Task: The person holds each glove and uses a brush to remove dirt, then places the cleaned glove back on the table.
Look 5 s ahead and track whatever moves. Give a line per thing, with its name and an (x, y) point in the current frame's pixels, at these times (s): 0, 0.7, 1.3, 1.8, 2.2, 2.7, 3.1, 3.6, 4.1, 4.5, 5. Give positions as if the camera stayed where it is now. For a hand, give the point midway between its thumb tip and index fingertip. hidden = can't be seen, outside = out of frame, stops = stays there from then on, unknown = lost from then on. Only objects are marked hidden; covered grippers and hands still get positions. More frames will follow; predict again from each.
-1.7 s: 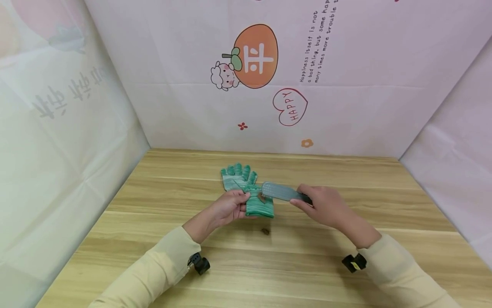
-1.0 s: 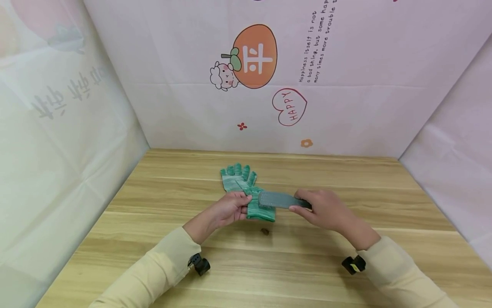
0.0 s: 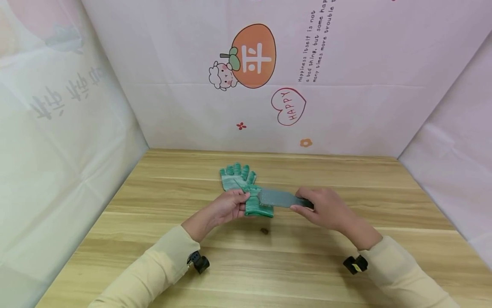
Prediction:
left hand: (251, 197) (253, 202) (253, 203) (258, 203) (257, 206) (256, 205) (254, 204) stops

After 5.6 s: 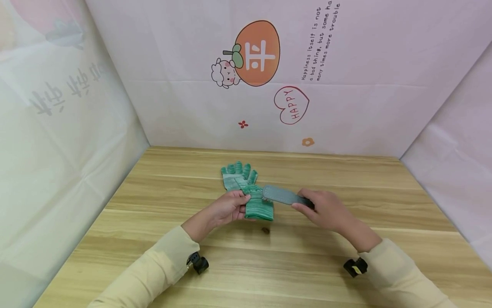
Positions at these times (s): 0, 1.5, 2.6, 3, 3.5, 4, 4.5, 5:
grey-blue cleaning brush: (288, 198) (286, 196) (294, 198) (284, 197) (290, 200) (294, 204) (300, 208) (304, 209)
small brown dirt clump: (264, 198) hidden (267, 198) hidden hidden hidden (273, 205) (244, 232)
right hand: (300, 206) (298, 205) (307, 206) (299, 206) (303, 208) (308, 211) (314, 215) (317, 217)

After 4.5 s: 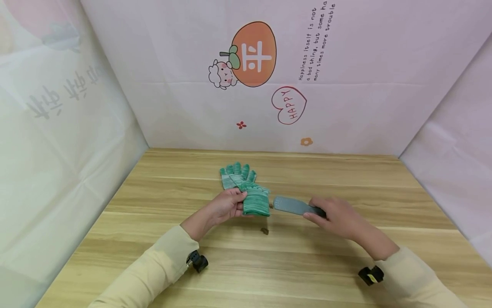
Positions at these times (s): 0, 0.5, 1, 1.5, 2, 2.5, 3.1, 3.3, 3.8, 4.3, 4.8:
green knit glove: (255, 198) (256, 199) (257, 198) (258, 197) (257, 197) (257, 196) (264, 188) (267, 182) (275, 176) (279, 174) (280, 173)
grey-blue cleaning brush: (298, 208) (303, 209) (306, 207) (313, 201) (326, 195) (340, 193) (347, 197) stops
small brown dirt clump: (271, 205) (242, 233) stops
left hand: (251, 196) (252, 196) (253, 195) (252, 194) (253, 194) (253, 193) (261, 185) (261, 180) (270, 173) (280, 172) (283, 170)
right hand: (312, 215) (316, 216) (319, 215) (327, 210) (340, 205) (352, 202) (359, 206) (359, 207) stops

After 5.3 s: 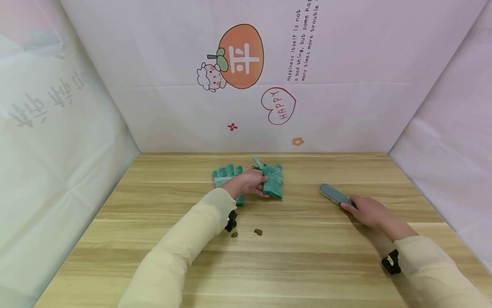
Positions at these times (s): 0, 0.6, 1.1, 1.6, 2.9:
left hand: (273, 177) (268, 183) (267, 185) (263, 184) (255, 183)

